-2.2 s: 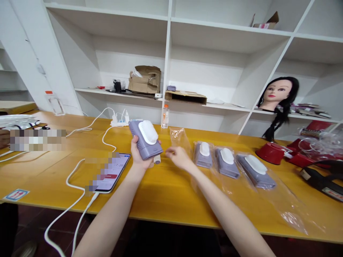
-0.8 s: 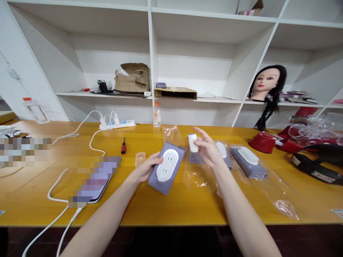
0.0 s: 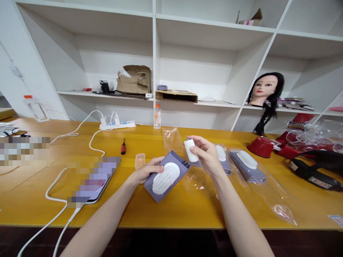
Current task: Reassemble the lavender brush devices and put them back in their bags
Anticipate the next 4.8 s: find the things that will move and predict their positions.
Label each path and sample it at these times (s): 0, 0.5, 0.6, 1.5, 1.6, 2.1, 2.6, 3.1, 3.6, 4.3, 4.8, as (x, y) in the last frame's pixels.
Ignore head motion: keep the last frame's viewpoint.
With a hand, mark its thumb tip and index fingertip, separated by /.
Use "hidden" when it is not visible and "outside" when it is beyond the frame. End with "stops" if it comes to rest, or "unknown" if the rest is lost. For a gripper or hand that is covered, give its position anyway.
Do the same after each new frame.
small white roller: (191, 151) (181, 157) (181, 157) (182, 158) (182, 158) (180, 157) (180, 156) (181, 156) (181, 158) (184, 163) (183, 160)
left hand: (165, 169)/(174, 161) (165, 168)/(173, 161) (165, 169)/(173, 161) (165, 169)/(174, 160) (165, 169)/(175, 160) (164, 167)/(172, 162) (165, 165)/(170, 164) (164, 166)/(168, 164) (164, 167)/(169, 166) (169, 175)/(178, 164) (168, 174)/(177, 163)
right hand: (190, 147)/(188, 138) (179, 155)/(176, 146) (179, 156)/(176, 147) (180, 158)/(175, 151) (180, 159)/(176, 152) (178, 157)/(176, 152) (178, 155)/(177, 152) (177, 154)/(177, 152) (178, 157)/(175, 154) (189, 165)/(181, 152) (188, 162)/(179, 150)

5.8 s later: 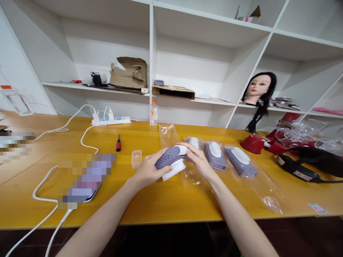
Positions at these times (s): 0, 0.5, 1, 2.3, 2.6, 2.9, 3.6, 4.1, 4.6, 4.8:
lavender brush device with white bristles: (170, 160) (126, 135) (138, 141) (160, 175) (160, 176) (158, 170) (150, 153) (148, 151) (147, 150) (148, 147)
small white roller: (182, 150) (112, 113) (131, 118) (178, 158) (177, 155) (175, 152) hidden hidden hidden hidden
clear plastic cap: (137, 158) (137, 158) (159, 153) (180, 157) (178, 158) (176, 151) (150, 136) (147, 133) (146, 132) (145, 127)
clear plastic bag: (169, 136) (169, 136) (169, 136) (169, 136) (169, 136) (169, 136) (169, 136) (164, 142) (165, 143) (166, 144)
left hand: (170, 166)/(169, 149) (111, 131)/(124, 126) (126, 132)/(140, 127) (164, 162)/(168, 163) (165, 163)/(168, 164) (161, 156)/(162, 158) (146, 142)/(151, 145) (144, 141)/(149, 144) (143, 140)/(148, 142) (140, 137)/(146, 137)
right hand: (185, 150)/(177, 144) (158, 155)/(152, 147) (163, 153)/(162, 154) (177, 148)/(172, 148) (174, 149)/(168, 152) (178, 140)/(172, 142) (174, 160)/(169, 160) (169, 159)/(165, 161) (168, 165)/(165, 165) (169, 162)/(163, 162)

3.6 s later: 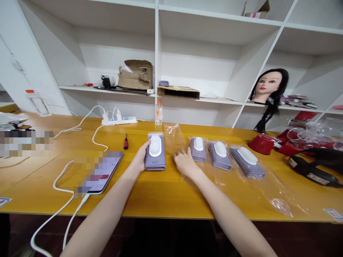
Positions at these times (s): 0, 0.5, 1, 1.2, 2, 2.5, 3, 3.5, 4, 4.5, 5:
lavender brush device with white bristles: (155, 151) (154, 149) (153, 148) (154, 145) (161, 148) (158, 146) (158, 145) (166, 139) (167, 142) stops
small white roller: hidden hidden hidden hidden (157, 127) (151, 125) (149, 125) (162, 119) (166, 122) stops
clear plastic cap: (155, 134) (153, 132) (152, 130) (151, 125) (156, 126) (151, 124) (149, 124) (161, 118) (167, 121) stops
clear plastic bag: (175, 140) (169, 141) (170, 142) (171, 142) (165, 139) stops
left hand: (152, 141)/(157, 144) (150, 139)/(155, 143) (149, 139)/(154, 140) (147, 136)/(152, 136) (154, 141)/(155, 141) (149, 138)/(153, 138) (147, 138)/(155, 136) (164, 148)/(164, 139) (167, 157)/(166, 143) (168, 161)/(167, 144) (168, 162)/(166, 144)
right hand: (179, 159)/(174, 159) (174, 158)/(170, 159) (173, 163)/(170, 163) (174, 160)/(168, 160) (160, 169)/(161, 159) (160, 170)/(163, 163) (161, 167)/(162, 158) (166, 156)/(170, 155) (169, 168)/(170, 152) (171, 166)/(169, 149) (171, 166)/(170, 149)

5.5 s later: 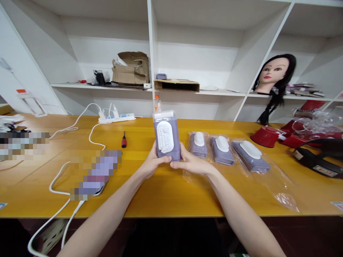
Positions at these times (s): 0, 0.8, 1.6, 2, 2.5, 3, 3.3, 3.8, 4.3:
lavender brush device with white bristles: (167, 138) (180, 151) (172, 143) (174, 143) (175, 145) (177, 147) (177, 147) (174, 146) (173, 146)
small white roller: (164, 115) (191, 129) (174, 122) (174, 122) (177, 124) (177, 124) (178, 125) (173, 125) (172, 124)
clear plastic cap: (164, 114) (191, 128) (174, 121) (174, 122) (177, 123) (177, 124) (178, 124) (173, 124) (172, 123)
left hand: (172, 157)/(166, 138) (172, 158)/(181, 159) (173, 156)/(167, 151) (175, 162)/(166, 140) (173, 163)/(164, 141) (175, 169)/(163, 142) (176, 170)/(163, 144) (173, 172)/(161, 145) (175, 165)/(163, 142)
right hand: (171, 165)/(169, 144) (187, 133)/(185, 135) (176, 142)/(175, 141) (179, 164)/(176, 144) (177, 166)/(180, 142) (174, 167)/(175, 154) (172, 168)/(176, 164) (172, 168)/(177, 161) (171, 168)/(172, 159)

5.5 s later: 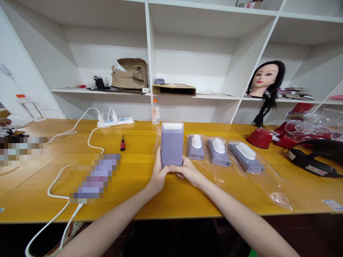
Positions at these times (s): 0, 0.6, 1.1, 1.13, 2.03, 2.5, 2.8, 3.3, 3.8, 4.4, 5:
lavender brush device with white bristles: (172, 146) (169, 146) (173, 148) (173, 148) (171, 147) (172, 145) (175, 147) (171, 149) (171, 146) (184, 151) (181, 162)
small white roller: (173, 126) (166, 124) (174, 128) (174, 128) (171, 127) (173, 124) (179, 128) (170, 130) (171, 127) (200, 146) (187, 137)
clear plastic cap: (173, 126) (166, 123) (174, 126) (174, 126) (171, 126) (173, 124) (179, 127) (170, 130) (171, 126) (201, 144) (188, 137)
left hand: (169, 164)/(161, 144) (170, 163)/(160, 144) (171, 165)/(161, 144) (170, 165)/(162, 143) (176, 163)/(162, 144) (175, 162)/(166, 143) (177, 165)/(164, 149) (178, 169)/(176, 161) (175, 166)/(173, 161) (169, 164)/(167, 159) (166, 152)/(173, 153)
right hand: (168, 168)/(171, 162) (176, 170)/(173, 161) (176, 173)/(172, 158) (176, 173)/(172, 158) (178, 170)/(174, 157) (174, 159)/(172, 156) (178, 152)/(176, 149) (175, 154)/(173, 147) (173, 157)/(172, 150) (179, 153)/(182, 147) (189, 151)/(177, 149)

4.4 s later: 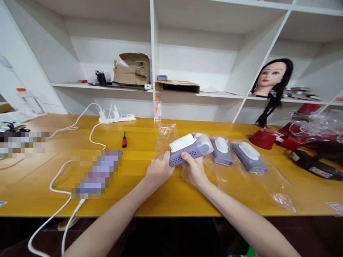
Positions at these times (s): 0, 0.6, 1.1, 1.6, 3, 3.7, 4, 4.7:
lavender brush device with white bristles: (188, 150) (184, 160) (182, 155) (185, 159) (190, 160) (187, 160) (172, 146) (170, 150)
small white roller: (204, 145) (191, 135) (193, 136) (197, 140) (197, 136) (195, 137) (194, 140) (192, 148)
clear plastic cap: (205, 143) (192, 135) (194, 136) (197, 139) (197, 136) (195, 137) (194, 140) (194, 149)
left hand: (171, 162)/(170, 157) (169, 150)/(176, 151) (168, 150)/(173, 160) (170, 155)/(168, 168) (189, 183)/(185, 167) (185, 174)/(184, 162) (170, 154)/(171, 151) (148, 141)/(153, 140)
right hand: (182, 152)/(186, 145) (193, 150)/(180, 147) (194, 145)/(190, 141) (202, 141)/(194, 140) (205, 136)/(191, 140) (205, 136)/(192, 138) (202, 137)/(190, 141) (186, 148)/(185, 146)

